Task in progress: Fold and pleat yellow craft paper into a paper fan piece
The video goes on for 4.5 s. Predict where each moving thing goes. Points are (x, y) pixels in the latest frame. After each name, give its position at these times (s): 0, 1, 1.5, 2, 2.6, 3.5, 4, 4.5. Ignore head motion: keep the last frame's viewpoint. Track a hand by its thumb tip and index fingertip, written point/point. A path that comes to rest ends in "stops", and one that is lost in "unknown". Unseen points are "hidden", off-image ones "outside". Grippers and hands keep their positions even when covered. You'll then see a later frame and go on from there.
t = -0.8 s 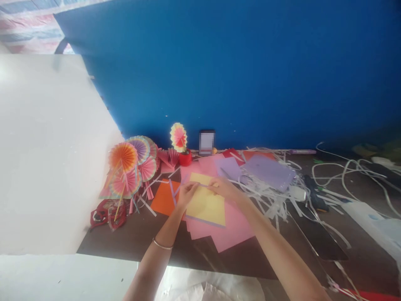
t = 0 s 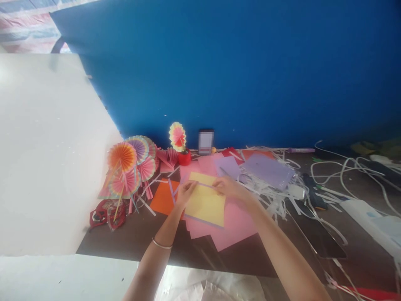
yellow paper sheet with purple edges: (206, 204) (205, 204) (208, 207) (208, 205) (208, 204) (203, 200) (212, 186) (232, 181)
left hand: (196, 183)/(198, 184) (196, 183)/(198, 184) (194, 184)/(196, 180) (208, 198)/(210, 188) (206, 197)/(201, 183) (173, 194)/(170, 193) (168, 197)/(171, 194) (168, 198)/(172, 193)
right hand: (213, 189)/(213, 190) (216, 189)/(219, 193) (224, 189)/(224, 191) (223, 187)/(217, 184) (223, 197)/(222, 189) (217, 203)/(215, 195) (229, 194)/(228, 187) (245, 189)/(249, 181)

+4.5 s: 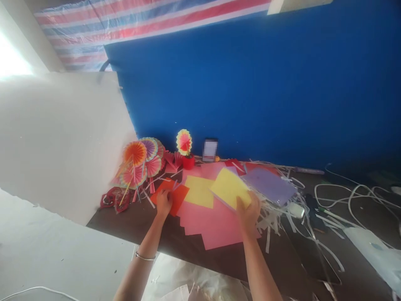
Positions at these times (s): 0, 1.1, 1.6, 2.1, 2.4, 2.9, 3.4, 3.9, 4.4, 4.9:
yellow paper sheet with purple edges: (230, 189) (210, 200) (210, 200) (210, 200) (210, 200) hidden hidden hidden hidden hidden
orange paper sheet: (170, 196) (172, 198) (186, 199) (202, 199) (209, 198) (206, 190) (207, 194) stops
left hand: (168, 196)/(173, 192) (170, 195)/(174, 193) (167, 196)/(173, 192) (174, 195)/(181, 189) (196, 208)/(203, 206) (198, 202)/(202, 202) (198, 204)/(201, 206) (197, 205)/(201, 205) (198, 204)/(201, 205) (196, 203)/(197, 205)
right hand: (240, 196)/(245, 191) (176, 207)/(179, 194) unknown

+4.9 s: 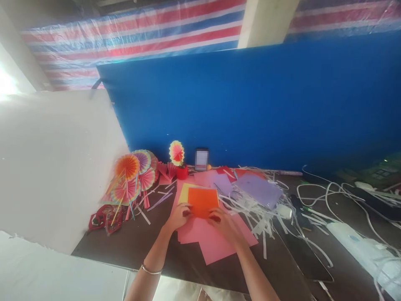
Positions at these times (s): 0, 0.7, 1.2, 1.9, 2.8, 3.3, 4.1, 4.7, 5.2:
left hand: (192, 214)/(193, 216) (189, 211)/(190, 213) (189, 209)/(188, 212) (188, 209)/(185, 212) (194, 217)/(202, 210) (202, 224)/(204, 213) (198, 223)/(202, 212) (184, 216)/(189, 209) (187, 211)/(191, 211)
right hand: (209, 218)/(209, 221) (211, 213)/(213, 218) (210, 213)/(215, 219) (211, 213)/(216, 219) (210, 213)/(215, 219) (216, 212)/(215, 213) (215, 228)/(212, 220) stops

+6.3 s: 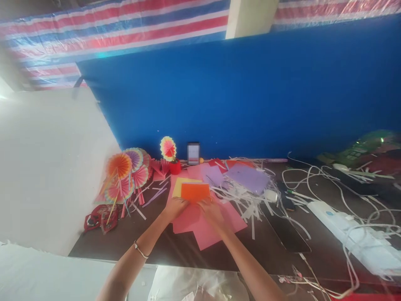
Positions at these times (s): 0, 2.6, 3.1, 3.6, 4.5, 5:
orange paper sheet: (195, 193) (197, 199) (204, 199) (199, 199) stops
left hand: (186, 205)/(189, 205) (189, 207)/(188, 208) (173, 204)/(173, 207) (188, 212)/(190, 212) (185, 214)/(188, 214) (184, 209)/(186, 211)
right hand: (202, 205)/(196, 205) (204, 203)/(201, 209) (216, 197)/(211, 198) (203, 213)/(199, 213) (206, 215)/(203, 217) (206, 211)/(208, 215)

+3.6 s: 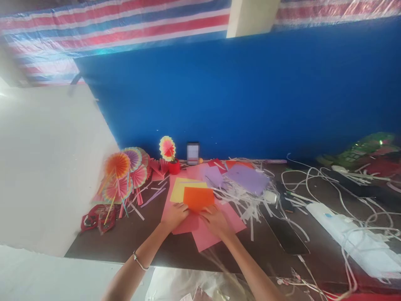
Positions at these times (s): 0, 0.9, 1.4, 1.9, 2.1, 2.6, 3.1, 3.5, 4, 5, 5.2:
left hand: (187, 213)/(189, 212) (184, 214)/(187, 214) (184, 210)/(185, 211) (185, 208)/(182, 209) (184, 208)/(182, 210) (186, 218)/(197, 211) (191, 222)/(197, 211) (191, 221)/(197, 211) (190, 214)/(194, 211) stops
right hand: (202, 213)/(198, 214) (206, 216)/(203, 218) (205, 212)/(207, 215) (206, 210)/(210, 217) (207, 211)/(212, 217) (207, 211)/(211, 216) (198, 223)/(193, 212) (213, 224)/(210, 215) (217, 222)/(214, 216) (204, 214)/(201, 216) (208, 215)/(207, 218)

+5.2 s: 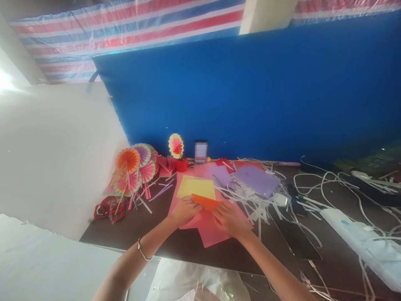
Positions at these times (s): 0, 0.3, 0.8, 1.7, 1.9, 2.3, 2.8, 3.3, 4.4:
orange paper sheet: (206, 202) (202, 201) (201, 199) (203, 204) (219, 200) (205, 200) (204, 197) (205, 198) (205, 193)
left hand: (196, 208)/(200, 209) (190, 204)/(195, 206) (194, 204)/(195, 206) (189, 209)/(189, 211) (179, 201)/(178, 205) (192, 199)/(187, 188) (192, 199)/(192, 197) (194, 205)/(192, 196) (190, 194)/(190, 191)
right hand: (215, 213)/(214, 216) (223, 213)/(222, 215) (210, 206)/(203, 204) (221, 202)/(213, 204) (235, 197)/(227, 195) (215, 215)/(206, 209) (210, 213)/(205, 210) (212, 214)/(207, 212) (216, 206)/(215, 208)

